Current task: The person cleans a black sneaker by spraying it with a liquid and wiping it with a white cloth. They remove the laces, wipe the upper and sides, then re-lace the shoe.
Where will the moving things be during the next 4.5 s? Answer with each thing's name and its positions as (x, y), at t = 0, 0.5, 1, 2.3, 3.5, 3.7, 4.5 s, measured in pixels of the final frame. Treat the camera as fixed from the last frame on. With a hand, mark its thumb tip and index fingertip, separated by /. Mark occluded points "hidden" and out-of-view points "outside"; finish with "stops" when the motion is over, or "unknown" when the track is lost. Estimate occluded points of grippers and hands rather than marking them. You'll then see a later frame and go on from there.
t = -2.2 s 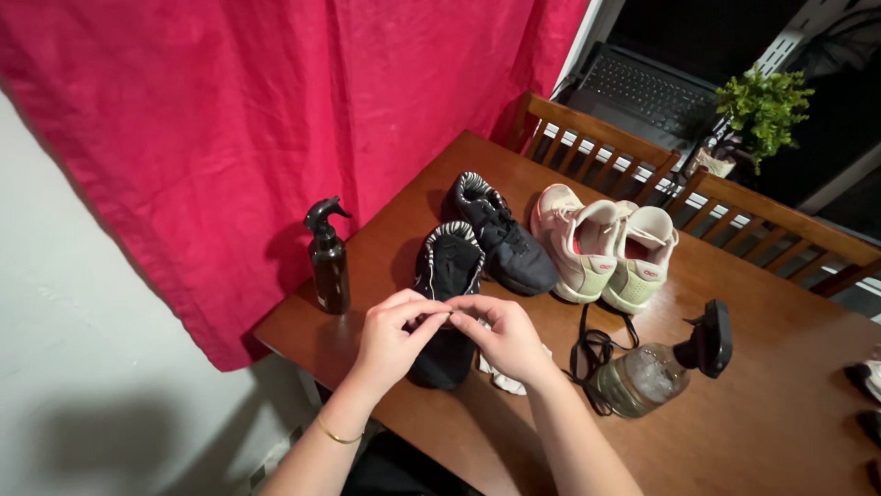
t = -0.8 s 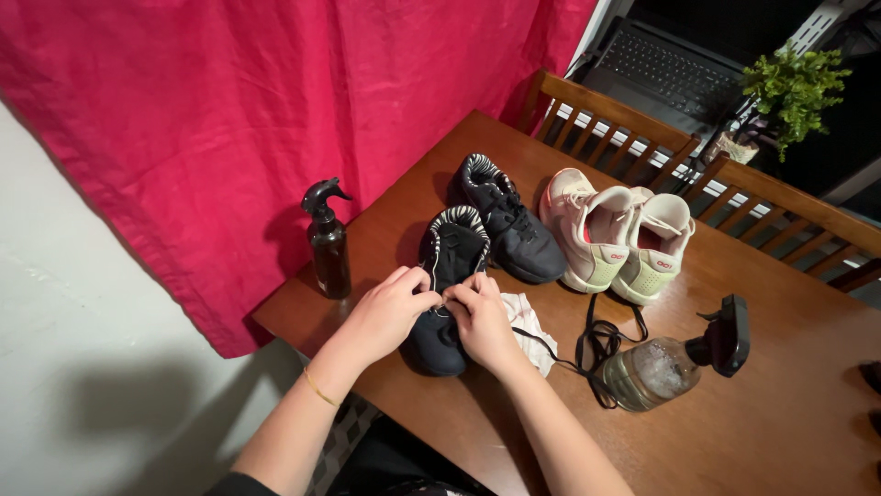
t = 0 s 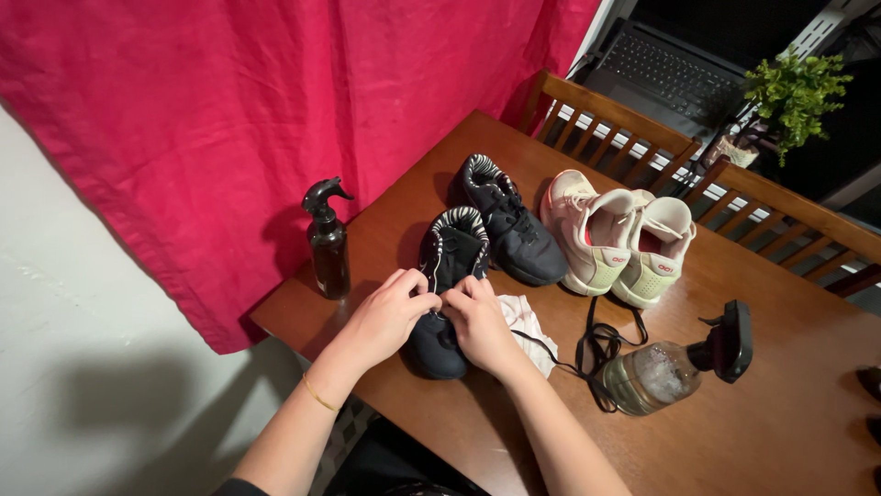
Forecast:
black shoelace: (578, 364) (576, 365) (574, 366) hidden (485, 305) (488, 307) (560, 410)
right hand: (445, 311)/(442, 307) (441, 309)/(444, 304) (442, 313)/(439, 305) (488, 328)/(487, 317) (746, 315)/(744, 275) (793, 321)/(798, 289) (584, 367)/(559, 350)

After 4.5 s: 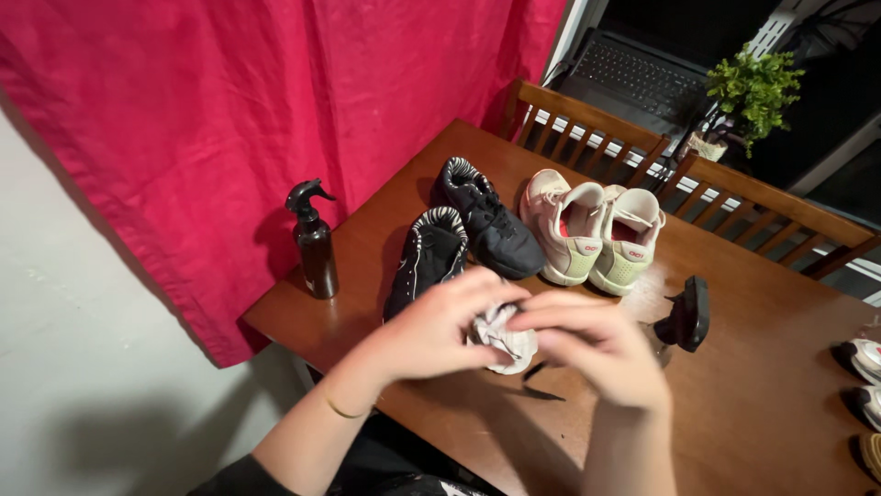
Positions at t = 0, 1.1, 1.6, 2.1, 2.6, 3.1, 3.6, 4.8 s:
black shoelace: (531, 379) (489, 278) (509, 302) (496, 322) (435, 393) (427, 386) stops
left hand: (497, 345)/(506, 304) (387, 334)/(367, 296) (400, 318)/(383, 316) (372, 352)/(369, 293) (481, 328)/(487, 298) (421, 302)/(420, 304) (424, 307)/(423, 303) (434, 307)/(435, 300)
right hand: (551, 338)/(529, 324) (676, 255)/(667, 247) (719, 256)/(710, 248) (659, 272)/(649, 258) (476, 322)/(473, 306) (461, 306)/(453, 293) (452, 313)/(439, 303) (451, 304)/(445, 297)

